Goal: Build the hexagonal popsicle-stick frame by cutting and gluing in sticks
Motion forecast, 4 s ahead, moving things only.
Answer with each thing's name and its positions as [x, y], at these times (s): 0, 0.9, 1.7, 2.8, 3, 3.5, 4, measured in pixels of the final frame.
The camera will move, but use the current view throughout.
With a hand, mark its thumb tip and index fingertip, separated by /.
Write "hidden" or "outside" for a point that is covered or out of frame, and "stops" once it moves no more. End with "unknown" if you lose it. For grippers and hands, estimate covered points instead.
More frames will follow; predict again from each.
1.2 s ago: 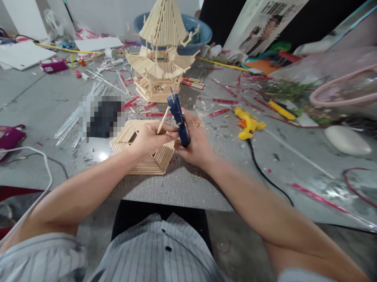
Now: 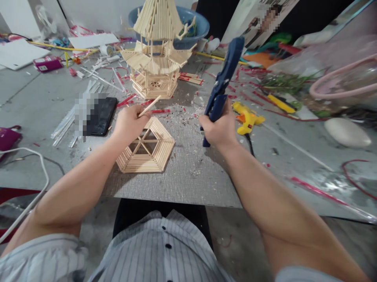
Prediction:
blue pipe cutter: [222, 85] [214, 93] [223, 92] stops
thin wooden stick: [149, 107] [153, 133] [169, 153] [167, 146] [167, 155] stops
hexagonal stick frame: [142, 143] [147, 144] [153, 149] stops
left hand: [149, 115]/[145, 122] [151, 135]/[152, 135] [163, 150]/[156, 156] [157, 158]/[159, 152] [158, 159]/[155, 159] stops
right hand: [198, 118]/[200, 101] [196, 120]/[198, 109] [208, 115]/[208, 107] [207, 116]/[207, 110] [206, 118]/[206, 112] [207, 116]/[205, 107] [207, 116]/[203, 104]

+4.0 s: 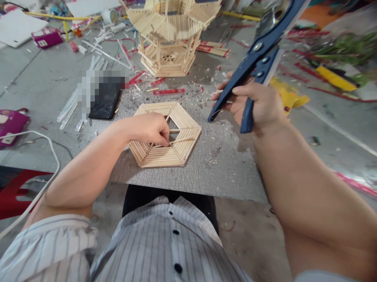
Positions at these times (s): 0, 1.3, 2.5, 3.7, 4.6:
blue pipe cutter: [262, 57] [261, 57] [263, 48] [208, 81] [241, 59]
thin wooden stick: [178, 140] [179, 143] [180, 130] [175, 68] [184, 81]
left hand: [167, 145]/[164, 147] [167, 146]/[164, 147] [170, 134]/[166, 139] [168, 86]/[165, 97] [175, 98]/[173, 103]
right hand: [233, 92]/[229, 77] [233, 93]/[237, 83] [222, 97]/[228, 77] [201, 108]/[212, 75] [220, 86]/[261, 39]

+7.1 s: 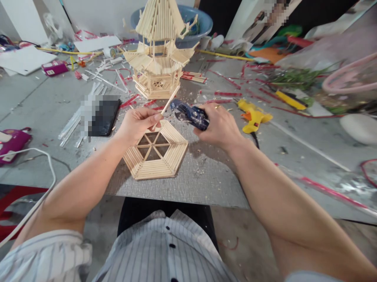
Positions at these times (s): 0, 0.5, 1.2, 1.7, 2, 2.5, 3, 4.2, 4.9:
blue pipe cutter: [191, 114] [186, 120] [181, 125] stops
thin wooden stick: [168, 103] [176, 110] [181, 115] [182, 115] [182, 115] [184, 116] [183, 112] [170, 108] [169, 110]
left hand: [165, 116]/[160, 121] [170, 124]/[165, 127] [174, 128]/[166, 134] [174, 127]/[167, 132] [176, 128]/[169, 132] [176, 128]/[170, 132] [168, 127]/[161, 133] [163, 120]/[161, 128] [163, 120]/[158, 133]
right hand: [195, 129]/[194, 110] [191, 132]/[186, 114] [187, 136]/[183, 119] [188, 135]/[182, 121] [188, 134]/[183, 121] [188, 135]/[186, 123] [189, 138]/[188, 128] [183, 138]/[185, 140] [183, 138]/[187, 141]

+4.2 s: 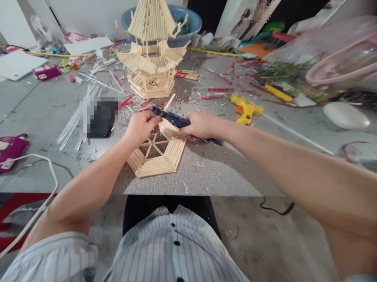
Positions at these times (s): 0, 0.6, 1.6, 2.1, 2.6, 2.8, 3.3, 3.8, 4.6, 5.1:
blue pipe cutter: [178, 121] [179, 122] [198, 124] [198, 126] [198, 126] [198, 125] [198, 124] [180, 121] stops
thin wooden stick: [167, 107] [167, 108] [173, 113] [174, 115] [174, 115] [173, 116] [175, 113] [165, 103] [171, 100] [174, 104]
left hand: [161, 118]/[159, 126] [161, 118]/[157, 131] [157, 120]/[159, 119] [157, 120]/[159, 121] [156, 119]/[158, 120] [156, 118]/[158, 120] [156, 118]/[158, 118] [158, 113]/[154, 122] [158, 115]/[155, 126] [158, 117]/[156, 124]
right hand: [181, 134]/[184, 136] [181, 135]/[185, 137] [184, 123]/[192, 129] [181, 126]/[189, 129] [182, 126]/[188, 128] [183, 126]/[189, 128] [185, 125]/[191, 129] [169, 126]/[179, 130] [178, 141]/[168, 105] [180, 145]/[175, 110]

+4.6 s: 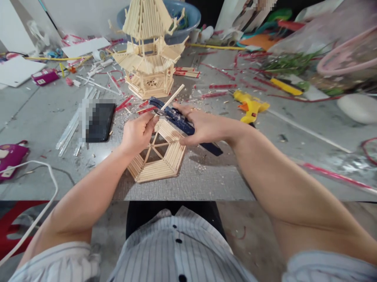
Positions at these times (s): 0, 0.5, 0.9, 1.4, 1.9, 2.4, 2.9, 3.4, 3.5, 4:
blue pipe cutter: [181, 123] [180, 122] [173, 114] [207, 111] [207, 111] [207, 109] [191, 106] stops
left hand: [156, 117]/[154, 129] [156, 120]/[155, 127] [153, 116]/[153, 122] [152, 120]/[154, 119] [153, 122]/[154, 124] [153, 122]/[154, 123] [153, 124]/[154, 127] [154, 125]/[155, 130] [154, 125]/[155, 130] [154, 123]/[156, 119]
right hand: [178, 144]/[167, 106] [180, 148]/[175, 111] [181, 128]/[180, 121] [196, 115]/[208, 119] [194, 112]/[205, 119] [194, 109]/[205, 118] [182, 115]/[199, 99] [181, 89]/[176, 91] [180, 91]/[176, 93] [176, 86]/[178, 90]

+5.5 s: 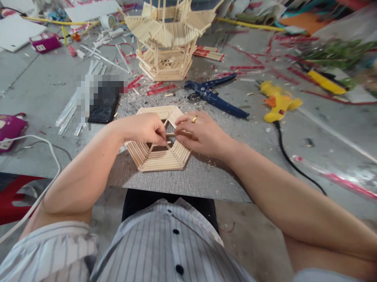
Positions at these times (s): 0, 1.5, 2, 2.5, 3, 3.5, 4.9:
left hand: [164, 145]/[164, 147] [162, 149]/[165, 151] [163, 150]/[166, 153] stops
right hand: [177, 136]/[176, 137] [177, 134]/[175, 136] [177, 135]/[175, 137] [178, 134]/[176, 136] [177, 134]/[176, 137] [177, 135]/[176, 137] [218, 109]/[216, 105]

